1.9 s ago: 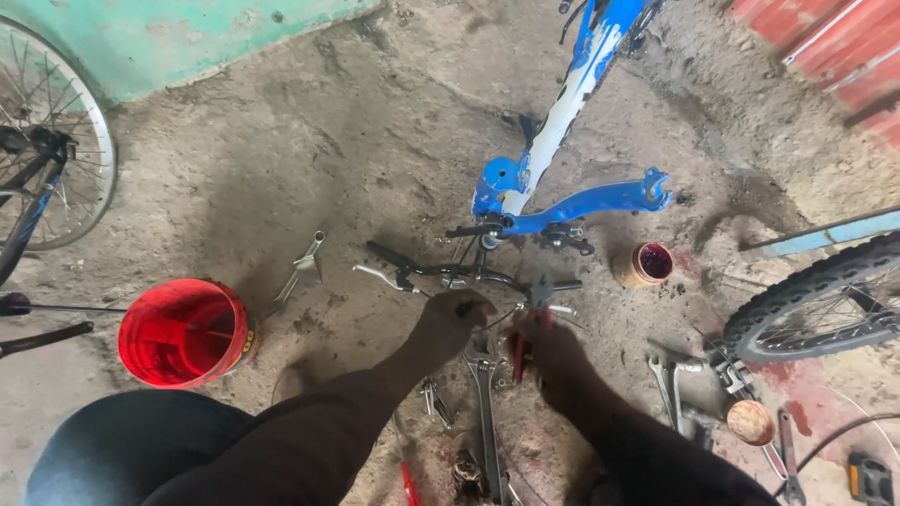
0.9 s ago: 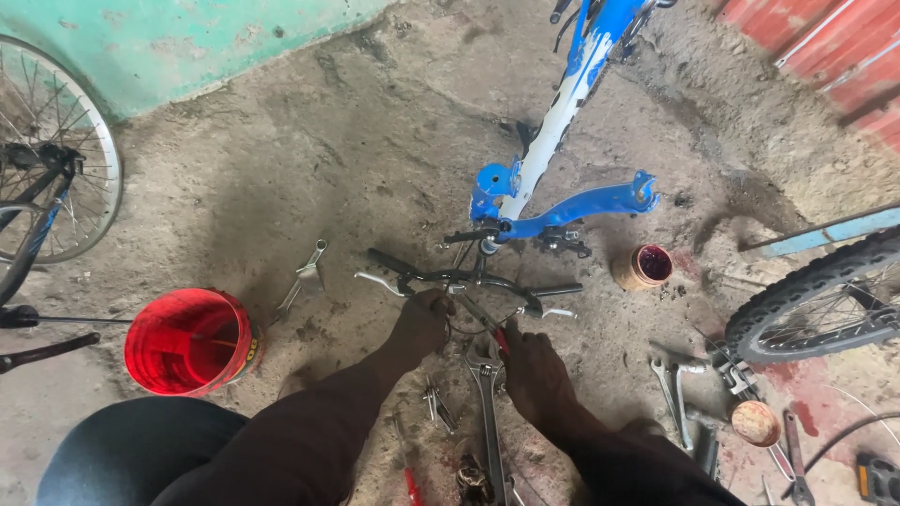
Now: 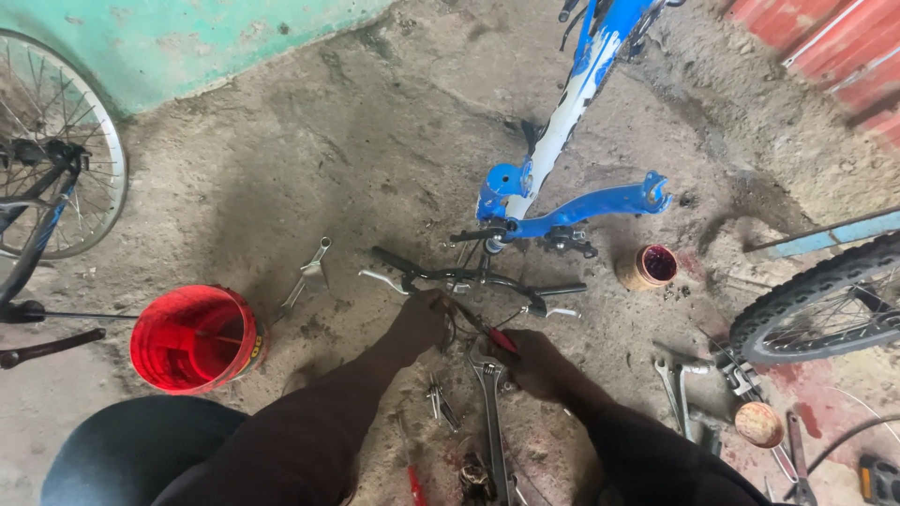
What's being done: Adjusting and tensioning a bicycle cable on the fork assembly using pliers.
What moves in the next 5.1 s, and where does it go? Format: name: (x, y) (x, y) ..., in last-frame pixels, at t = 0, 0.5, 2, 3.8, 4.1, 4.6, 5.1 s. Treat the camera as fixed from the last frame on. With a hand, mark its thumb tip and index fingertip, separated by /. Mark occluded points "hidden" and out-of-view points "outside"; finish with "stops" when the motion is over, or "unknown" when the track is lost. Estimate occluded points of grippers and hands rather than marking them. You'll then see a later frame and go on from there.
thin brake cable with short black sleeve: (461, 332) (471, 341) (470, 328) (479, 331) (484, 326) (491, 320) (498, 355)
left hand: (442, 303)/(454, 310) (424, 297)/(436, 301) (421, 305)/(427, 310) (443, 318)/(439, 324) (444, 321)/(439, 325) (492, 325)/(498, 334) (464, 340)/(482, 352)
right hand: (492, 350)/(494, 357) (489, 363)/(485, 342) (535, 333)/(529, 330) (752, 403)/(753, 411) unknown

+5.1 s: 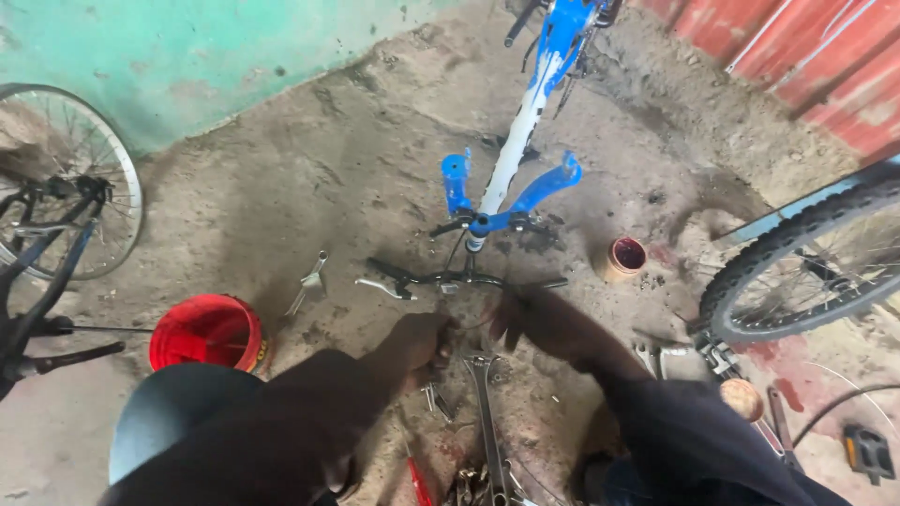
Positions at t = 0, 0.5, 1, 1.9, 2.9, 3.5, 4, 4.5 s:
thin brake cable with short black sleeve: (475, 326) (469, 299) (476, 294) (468, 290) (480, 285) (472, 292) (473, 290) hidden
left hand: (444, 315)/(461, 325) (449, 287)/(458, 282) (458, 305)/(467, 307) (469, 285)/(471, 281) (470, 297)/(477, 294) (464, 288)/(474, 287) (467, 289)/(474, 294) (501, 294)/(502, 292)
right hand: (495, 307)/(486, 318) (503, 293)/(498, 307) (515, 287)/(519, 288) (508, 279)/(507, 271) (504, 288)/(506, 291) (498, 289)/(501, 301) (490, 296)/(493, 303) (556, 297)/(560, 299)

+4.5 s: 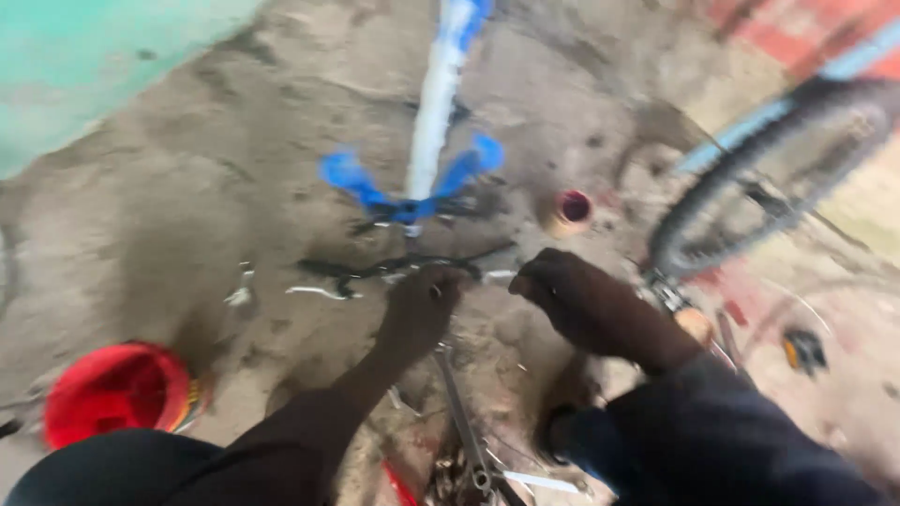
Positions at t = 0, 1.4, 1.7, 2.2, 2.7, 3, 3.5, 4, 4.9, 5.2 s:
long black cable with housing: hidden hidden (649, 347) (492, 232) (419, 216) (387, 212) (382, 231) (354, 180) (414, 213) (416, 206)
left hand: (468, 285)/(469, 282) (503, 317)/(504, 321) (464, 294)/(460, 297) (472, 262)/(472, 262) (389, 193)/(409, 212) (324, 170)/(357, 185) (308, 174)/(342, 188) (125, 160)/(176, 154) (344, 193)/(362, 196) (309, 171)/(324, 180)
right hand: (528, 289)/(532, 289) (614, 312)/(599, 305) (625, 289)/(596, 276) (488, 252)/(498, 265) (474, 248)/(468, 230) (455, 264)/(444, 261) (443, 268)/(463, 286) (488, 236)/(497, 257) (510, 220)/(506, 208) (565, 194)/(566, 192)

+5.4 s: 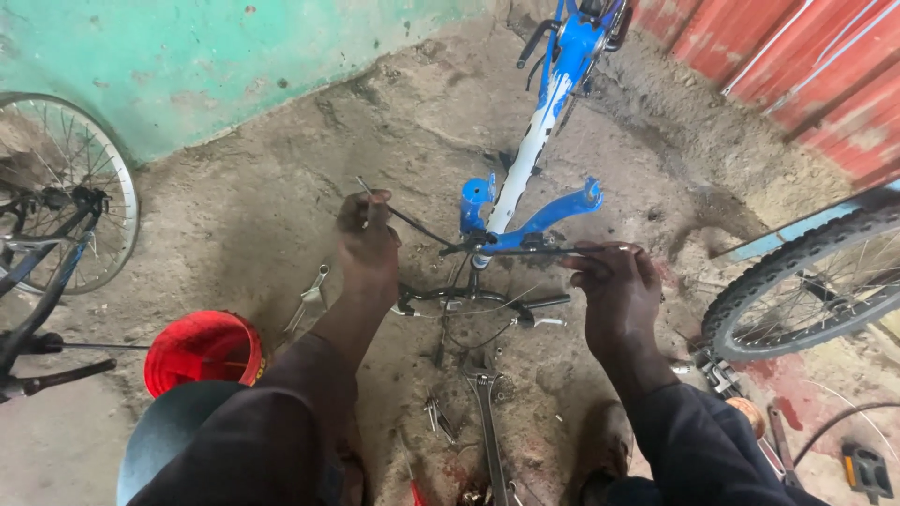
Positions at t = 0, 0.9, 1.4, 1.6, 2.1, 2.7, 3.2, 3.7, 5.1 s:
long black cable with housing: (471, 249) (504, 364) (475, 342) (476, 336) (488, 289) (502, 251) (501, 256) (507, 249) (562, 386)
left hand: (375, 188)/(388, 196) (470, 262)/(471, 270) (437, 223)/(470, 242) (433, 218)/(479, 230) (487, 247)/(495, 240) (480, 250)/(486, 227) (478, 249)/(490, 235) (478, 255)/(502, 235) (416, 226)/(424, 221)
right hand: (607, 247)/(612, 250) (540, 283)/(561, 252) (499, 294)/(487, 310) (480, 303)/(482, 304) (516, 271)/(510, 253) (535, 276)/(527, 254) (524, 271)/(515, 266) (535, 262)/(521, 259) (503, 340)/(487, 319)

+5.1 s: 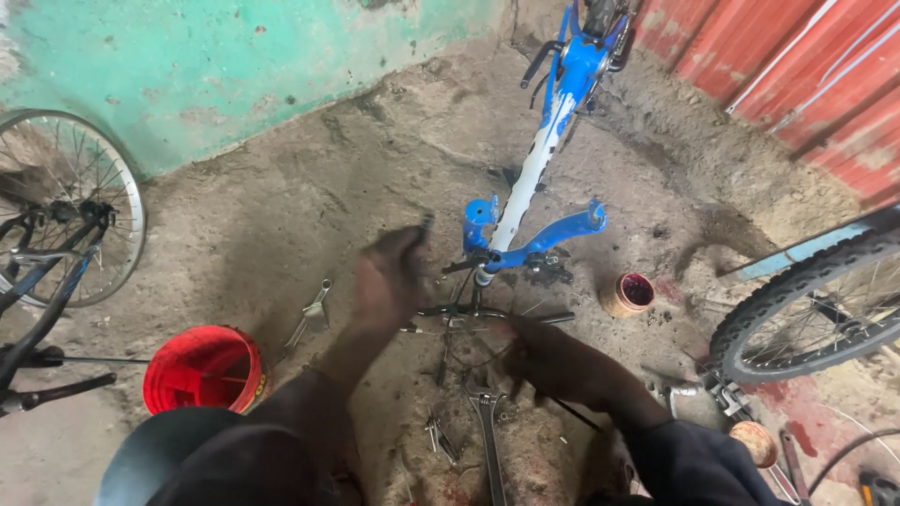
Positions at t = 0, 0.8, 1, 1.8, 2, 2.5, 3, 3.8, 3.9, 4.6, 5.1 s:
long black cable with housing: (570, 409) (481, 338) (484, 340) (478, 344) (477, 354) (475, 371) (477, 360) (447, 357) (445, 360) (455, 350) (461, 337)
left hand: (420, 245)/(429, 239) (442, 272)/(441, 273) (449, 279)/(449, 280) (464, 304)/(475, 290) (467, 302)/(478, 288) (482, 301)/(489, 290) (464, 284)/(469, 286) (457, 284)/(456, 305) (442, 280)/(450, 296) (432, 269)/(441, 279) (440, 280)/(456, 276)
right hand: (508, 360)/(493, 338) (515, 296)/(511, 305) (512, 296)/(512, 296) (496, 302)/(492, 301) (501, 302)/(497, 302) (522, 305)/(510, 310) (522, 287)/(515, 289) (481, 306)/(468, 306) (480, 301)/(468, 298) (489, 307)/(484, 277) (490, 310)/(483, 290)

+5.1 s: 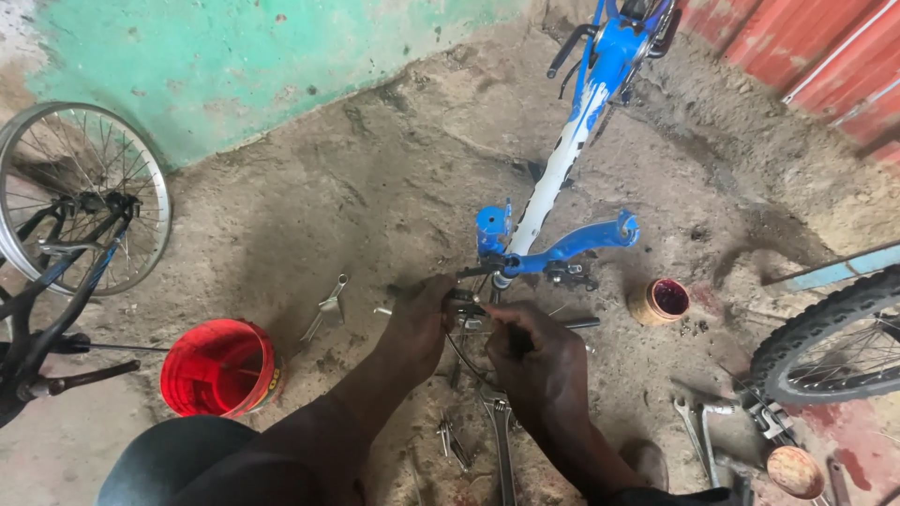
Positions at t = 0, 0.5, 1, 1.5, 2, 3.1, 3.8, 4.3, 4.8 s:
long black cable with housing: (467, 363) (482, 311) (492, 369) (495, 368) (488, 352) (487, 375) (418, 362) (468, 359) (438, 341)
left hand: (449, 298)/(467, 295) (492, 300)/(476, 311) (478, 300)/(489, 296) (493, 315)/(497, 310) (473, 320)/(479, 323) (476, 315)/(494, 347) (480, 324)/(497, 318) (438, 308)/(441, 309) (408, 286)/(420, 284)
right hand: (499, 338)/(492, 315) (497, 325)/(495, 320) (521, 311)/(515, 298) (507, 319)/(503, 303) (504, 355)/(503, 318) (494, 345)/(487, 331) (485, 356)/(473, 365) (491, 363)/(485, 376) (476, 389)/(472, 346)

